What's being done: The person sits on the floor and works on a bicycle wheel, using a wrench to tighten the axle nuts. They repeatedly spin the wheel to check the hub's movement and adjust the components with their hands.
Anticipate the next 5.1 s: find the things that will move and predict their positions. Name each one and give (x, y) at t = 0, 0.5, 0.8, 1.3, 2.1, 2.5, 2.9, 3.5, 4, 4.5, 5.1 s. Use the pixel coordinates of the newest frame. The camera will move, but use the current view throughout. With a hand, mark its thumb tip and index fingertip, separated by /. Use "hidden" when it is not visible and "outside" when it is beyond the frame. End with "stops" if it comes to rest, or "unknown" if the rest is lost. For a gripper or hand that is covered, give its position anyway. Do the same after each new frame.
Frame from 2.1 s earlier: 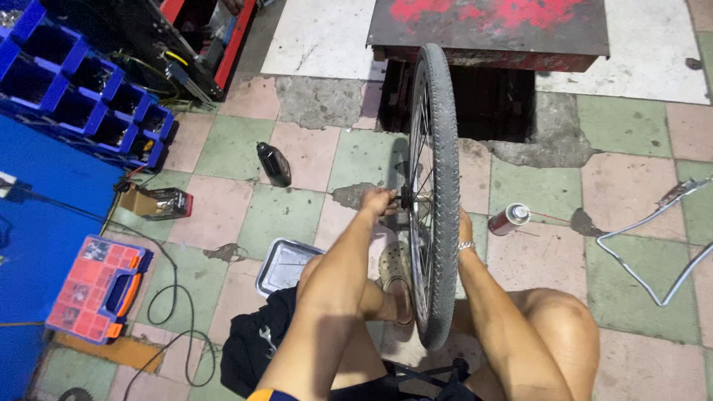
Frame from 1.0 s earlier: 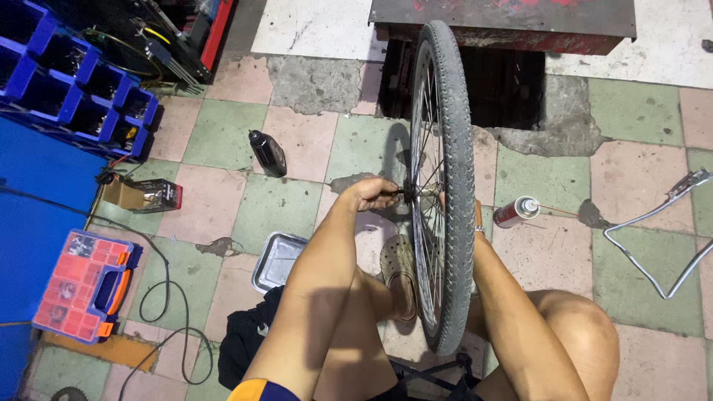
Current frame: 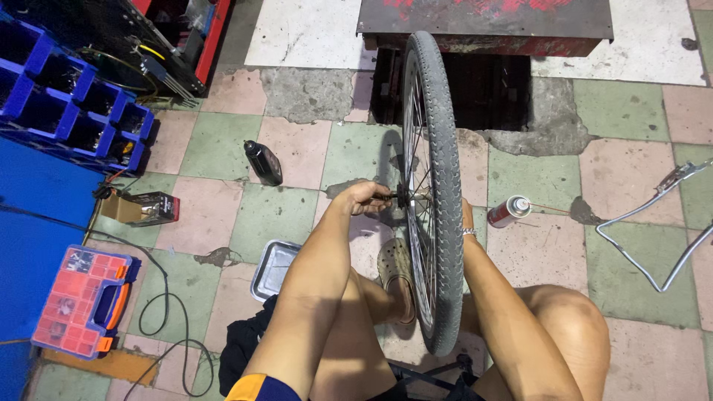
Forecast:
right hand: (432, 202)/(429, 195) (435, 203)/(448, 187) (435, 202)/(448, 185) (434, 203)/(446, 184) (433, 202)/(444, 184) (438, 200)/(434, 191) (442, 197)/(432, 196) (438, 197)/(430, 195) (435, 202)/(435, 191) (440, 197)/(432, 195) (437, 197)/(435, 188)

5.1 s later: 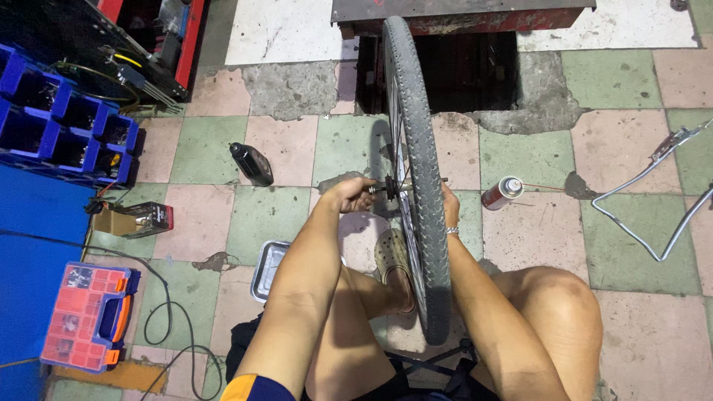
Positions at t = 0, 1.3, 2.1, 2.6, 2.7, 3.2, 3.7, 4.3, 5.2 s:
bicycle wheel with gray tire: (418, 183) (425, 187) (422, 186) (423, 184) (421, 185) (421, 185) (419, 184) (417, 186) (397, 188)
left hand: (377, 182)/(378, 194) (377, 180)/(380, 193) (375, 183)/(376, 192) (375, 183)/(375, 191) (377, 183)/(376, 194) (375, 184)/(375, 196) (375, 183)/(374, 196) (375, 187)/(377, 193) (347, 93)/(348, 89)

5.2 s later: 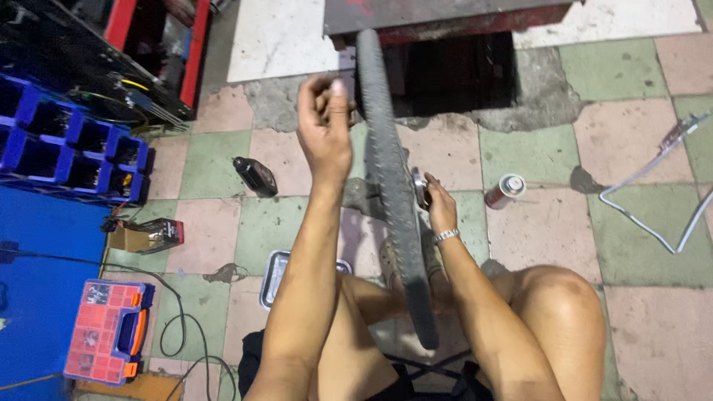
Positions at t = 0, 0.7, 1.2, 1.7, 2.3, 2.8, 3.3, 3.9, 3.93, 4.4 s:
bicycle wheel with gray tire: (397, 189) (404, 186) (418, 186) (416, 189) (425, 198) (412, 211) (413, 199) (401, 192) stops
dark threaded axle rod: (419, 188) (423, 185) (430, 184) (470, 175) (469, 43) (496, 48) (334, 122) (365, 198) (365, 197) (372, 192)
left hand: (339, 96)/(340, 92) (436, 112)/(425, 104) (435, 120)/(422, 113) (429, 120)/(418, 113) (403, 128)/(412, 125) (443, 132)/(431, 111) (306, 164)/(305, 164) (333, 197)/(337, 205) (333, 197)/(337, 206) (342, 191)/(348, 204)
right hand: (433, 188)/(428, 176) (438, 179)/(436, 181) (454, 177)/(451, 182) (515, 166)/(507, 174) (528, 102)/(520, 104) (436, 126)/(464, 129) (416, 185)/(456, 135) (414, 190)/(458, 143) stops

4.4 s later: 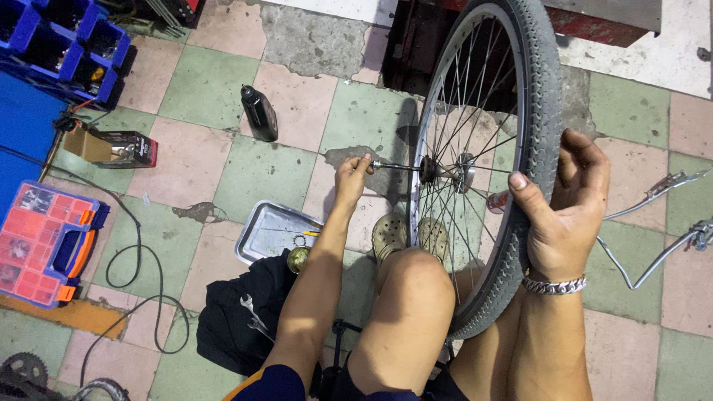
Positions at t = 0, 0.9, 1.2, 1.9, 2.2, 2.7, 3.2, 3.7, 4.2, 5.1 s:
bicycle wheel with gray tire: (480, 170) (485, 172) (487, 174) (496, 190) (496, 190) (496, 190) (434, 171) (429, 172) (430, 174) (441, 181)
dark threaded axle rod: (398, 166) (449, 173) (451, 169) (476, 174) (494, 178) (554, 189) (431, 172) (436, 175) (437, 176) (428, 178)
metal axle cone nut: hidden hidden hidden (553, 157) (615, 168) (613, 165) (498, 184) (480, 180) (480, 182) hidden
left hand: (368, 156)/(370, 172) (414, 163)/(413, 177) (412, 158)/(403, 162) (560, 176)/(590, 85) (625, 190)/(667, 110) (580, 161)/(609, 89) (393, 159)/(390, 171) (399, 163)/(393, 182) (397, 170)/(397, 172) (395, 171)/(393, 176)
right hand: (513, 178)/(570, 136) (512, 178)/(570, 136) (505, 175)/(562, 137) (584, 175)/(580, 153) (624, 182)/(612, 167) (641, 178)/(622, 150) (504, 181)/(500, 174) (483, 185)/(482, 175) (481, 186)/(478, 174) (477, 183)/(470, 183)

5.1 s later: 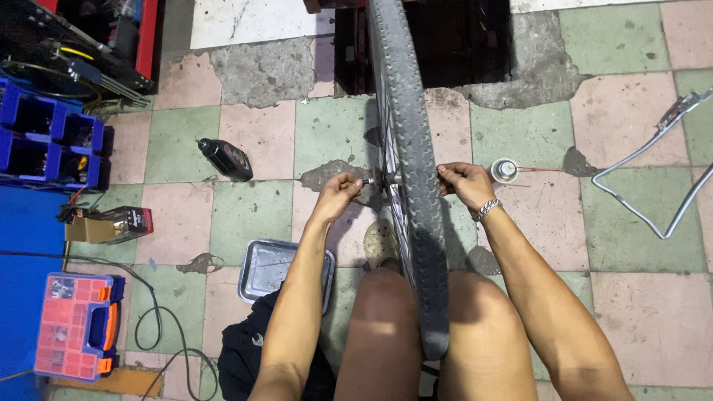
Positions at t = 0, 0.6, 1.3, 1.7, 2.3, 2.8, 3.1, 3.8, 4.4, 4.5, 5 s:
bicycle wheel with gray tire: (409, 178) (421, 176) (423, 174) (424, 174) (416, 171) (416, 170) (417, 171) stops
left hand: (360, 181)/(360, 187) (350, 175)/(349, 198) (349, 183)/(349, 195) (348, 186)/(350, 186) (347, 177)/(351, 194) (350, 185)/(351, 187) (351, 179)/(356, 183) (351, 181)/(352, 187) (349, 178)/(355, 195) (351, 182)/(354, 191) (350, 184)/(353, 189)
right hand: (444, 171)/(439, 171) (433, 179)/(431, 176) (442, 170)/(439, 174) (445, 166)/(440, 171) (426, 171)/(427, 169) (427, 169)/(429, 170) (428, 170)/(427, 169) (433, 170)/(432, 165) stops

